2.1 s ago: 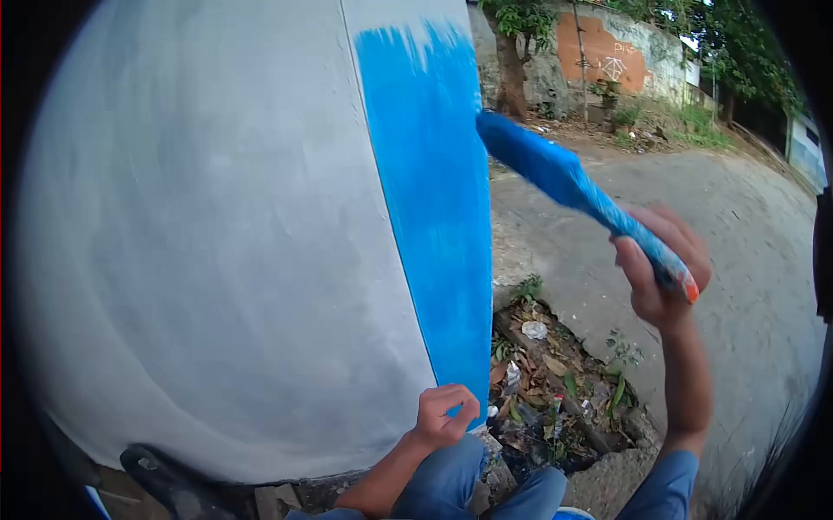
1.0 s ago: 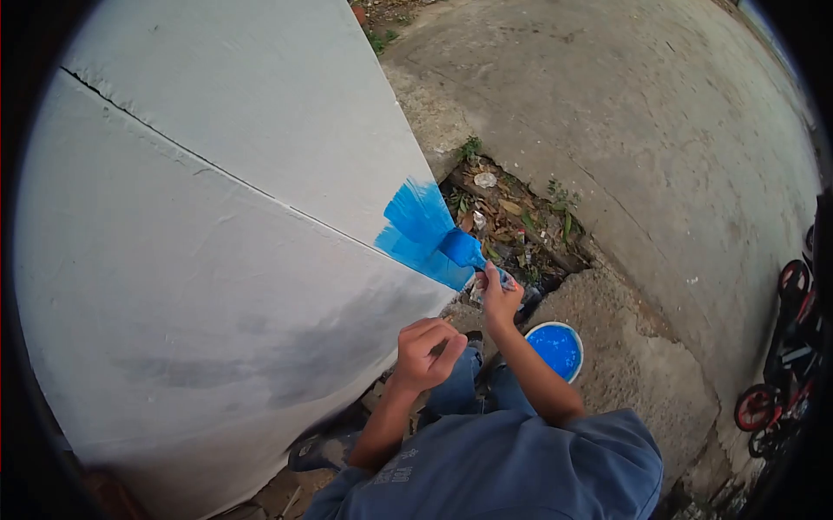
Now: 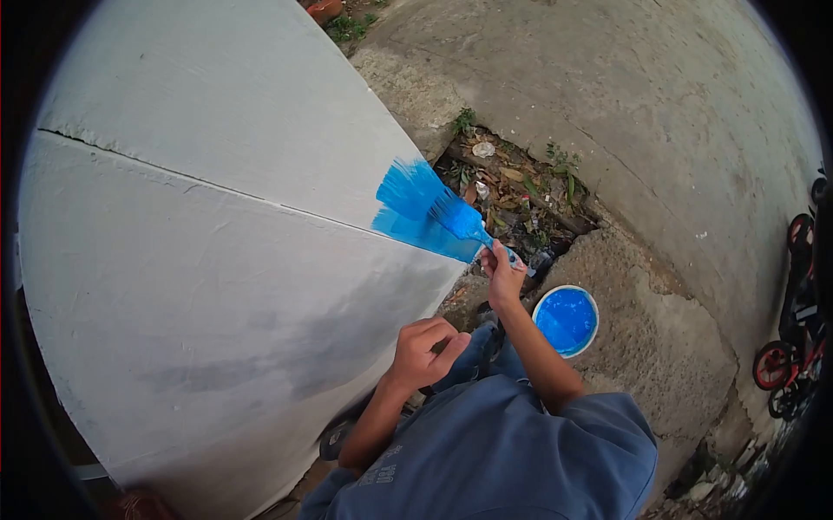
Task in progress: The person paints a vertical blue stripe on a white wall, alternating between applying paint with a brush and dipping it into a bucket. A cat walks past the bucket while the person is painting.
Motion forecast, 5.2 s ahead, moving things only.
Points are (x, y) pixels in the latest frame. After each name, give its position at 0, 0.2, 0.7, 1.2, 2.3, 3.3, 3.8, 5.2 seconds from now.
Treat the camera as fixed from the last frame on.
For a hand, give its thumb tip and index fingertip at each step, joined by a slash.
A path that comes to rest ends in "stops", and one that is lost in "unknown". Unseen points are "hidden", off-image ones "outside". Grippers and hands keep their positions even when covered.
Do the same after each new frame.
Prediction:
blue paint-covered paintbrush: (475, 229) (480, 246) (477, 222) (476, 238) (474, 237) (466, 234) (448, 211) (452, 168)
left hand: (463, 336)/(456, 341) (465, 338)/(458, 343) (471, 338)/(462, 343) (476, 308)/(474, 316) (485, 318)/(481, 320) (493, 317)/(483, 321) (485, 344)/(472, 344) (487, 347)/(477, 347)
right hand: (496, 242)/(490, 248) (493, 250)/(487, 257) (498, 234)/(491, 238) (494, 250)/(485, 255) (495, 254)/(486, 258) (485, 242)/(480, 247) (502, 238)/(489, 241) (513, 204)/(496, 195)

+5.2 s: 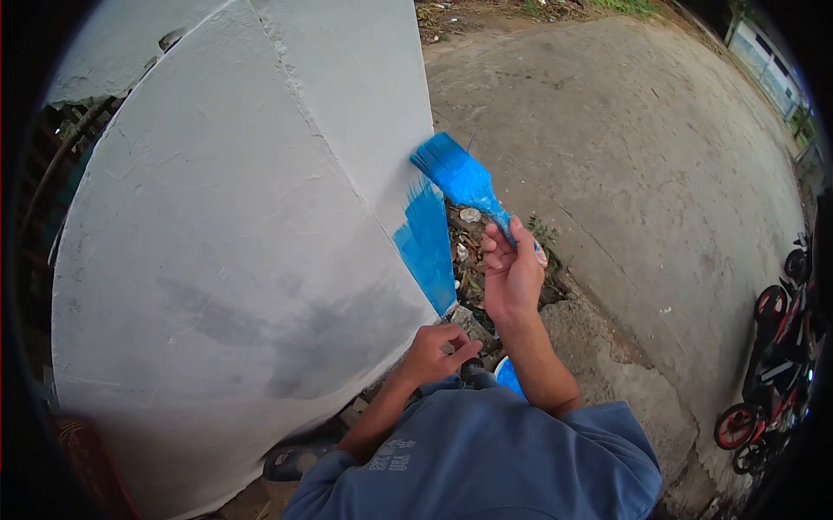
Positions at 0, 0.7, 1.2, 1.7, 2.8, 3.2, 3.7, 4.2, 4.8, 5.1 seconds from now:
blue paint-covered paintbrush: (479, 194) (467, 278) (452, 234) (439, 225) (448, 183) (432, 243) (445, 265) (443, 200) (433, 252) (438, 271)
right hand: (517, 223)/(504, 218) (481, 280)/(476, 284) (481, 250)/(474, 251) (473, 263)/(467, 241) (519, 223)/(483, 192) (485, 272)/(459, 249) (481, 284)/(462, 267) (509, 232)/(473, 205) (487, 280)/(459, 259) (483, 294)/(460, 276)

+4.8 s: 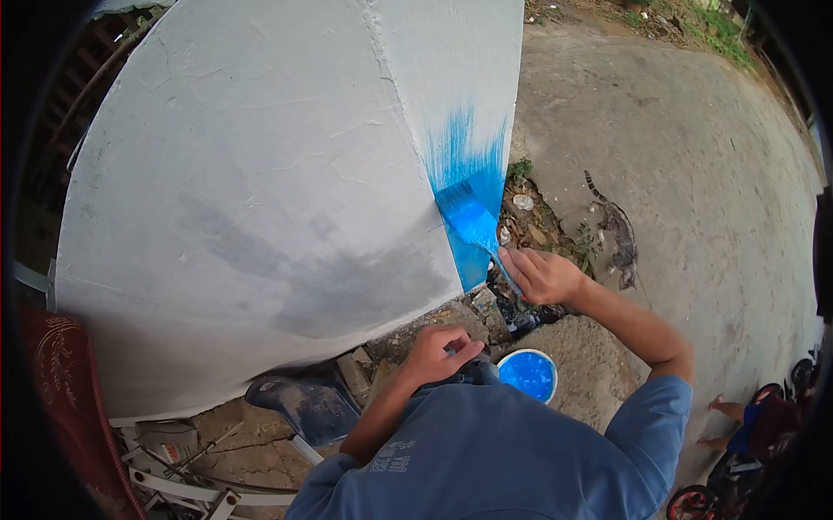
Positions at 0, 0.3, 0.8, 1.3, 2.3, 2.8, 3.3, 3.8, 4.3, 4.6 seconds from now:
blue paint-covered paintbrush: (482, 234) (480, 253) (488, 238) (515, 157) (502, 198) (536, 157) (514, 248) (539, 191) (525, 157) (508, 257)
right hand: (527, 280)/(505, 249) (516, 290)/(500, 265) (511, 270)/(507, 248) (586, 234)/(559, 185) (549, 246)/(527, 213) (583, 228)/(571, 187) (538, 285)/(527, 257) (573, 242)/(559, 208) (562, 230)/(554, 192) (531, 293)/(521, 264)

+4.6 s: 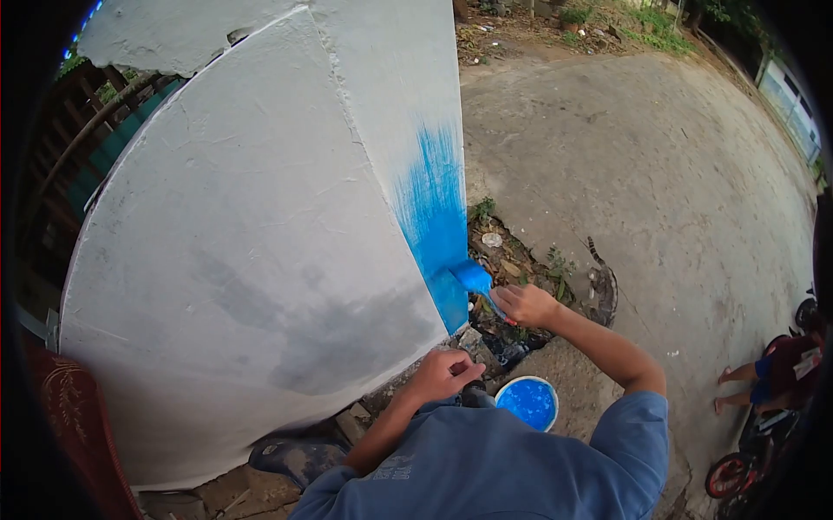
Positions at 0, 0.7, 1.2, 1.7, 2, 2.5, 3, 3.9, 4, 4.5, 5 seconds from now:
blue paint-covered paintbrush: (480, 285) (474, 172) (466, 294) (532, 408) (542, 410) (536, 407) (532, 404) (528, 406) (528, 406) (533, 408) (536, 409)
left hand: (481, 369)/(469, 372) (486, 366)/(475, 368) (482, 378)/(470, 380) (500, 394)/(487, 394) (521, 387)/(510, 388) (528, 375)/(523, 375) (521, 380)/(517, 374) stops
right hand: (507, 314)/(493, 289) (529, 231)/(512, 197) (497, 324)/(482, 300) (539, 404)/(535, 406) (547, 415)/(542, 414) (534, 412)/(534, 414) (533, 406)/(533, 411) (530, 406)/(530, 412) (531, 407)/(530, 413) (535, 410)/(533, 416) (536, 412)/(533, 417)

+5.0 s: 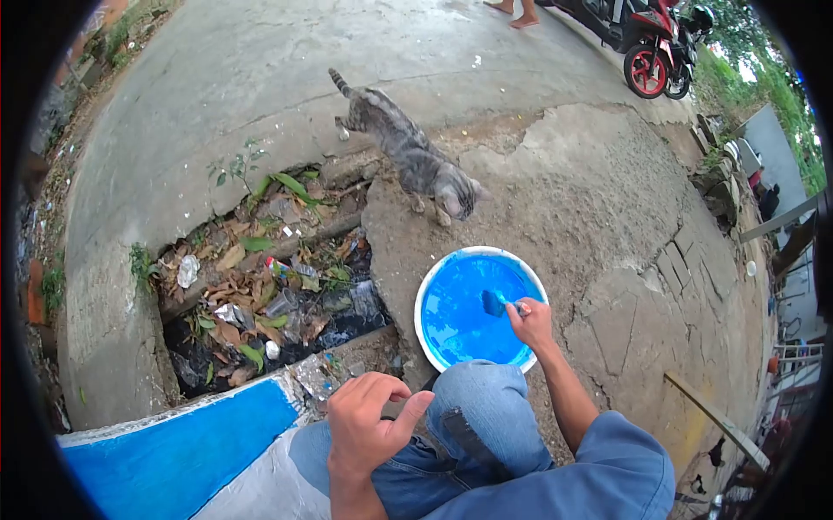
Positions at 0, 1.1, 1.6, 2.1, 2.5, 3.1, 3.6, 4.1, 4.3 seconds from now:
blue paint-covered paintbrush: (502, 305) (506, 336) (508, 324) (520, 322) (521, 314) (526, 307) (463, 165) hidden hidden
left hand: (433, 394)/(402, 400) (482, 302)/(481, 323) (462, 307)/(464, 329) (442, 301)/(450, 326) (438, 295)/(447, 319) (424, 291)/(439, 314) unknown
right hand: (509, 306)/(518, 315) (510, 332)/(518, 341) (513, 326)/(518, 332) (541, 327)/(541, 333) (546, 321)/(546, 325) (550, 316)/(546, 322) (541, 156)/(535, 187) unknown

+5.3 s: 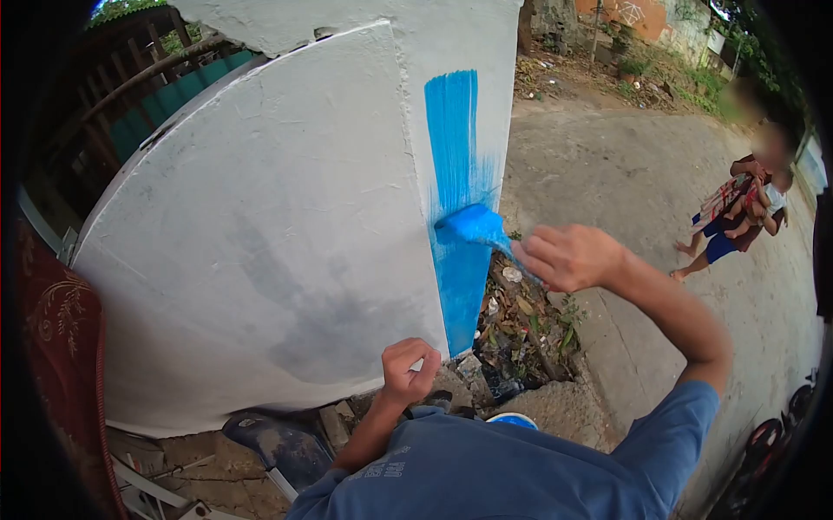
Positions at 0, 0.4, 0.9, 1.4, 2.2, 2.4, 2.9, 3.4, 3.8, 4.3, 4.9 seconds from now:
blue paint-covered paintbrush: (492, 234) (506, 132) (482, 270) (477, 272) (503, 227) (501, 264) (510, 262) (543, 201) (519, 259) (521, 280) (534, 214)
left hand: (437, 353)/(431, 363) (433, 352)/(427, 363) (445, 363)/(440, 372) (449, 368)/(444, 377) (448, 372)/(441, 381) (450, 373)/(442, 382) (462, 374)/(455, 381) (473, 374)/(463, 381) (475, 376)/(466, 383) (478, 376)/(470, 382) (479, 368)/(470, 375)
right hand: (543, 273)/(523, 247) (579, 221)/(558, 174) (532, 308)/(515, 289) (514, 304)/(501, 286) (553, 278)/(536, 253) (537, 305)/(525, 282) (542, 300)/(527, 274) (587, 262)/(576, 230) (549, 303)/(540, 280) (545, 314)/(537, 293) (568, 275)/(561, 246)

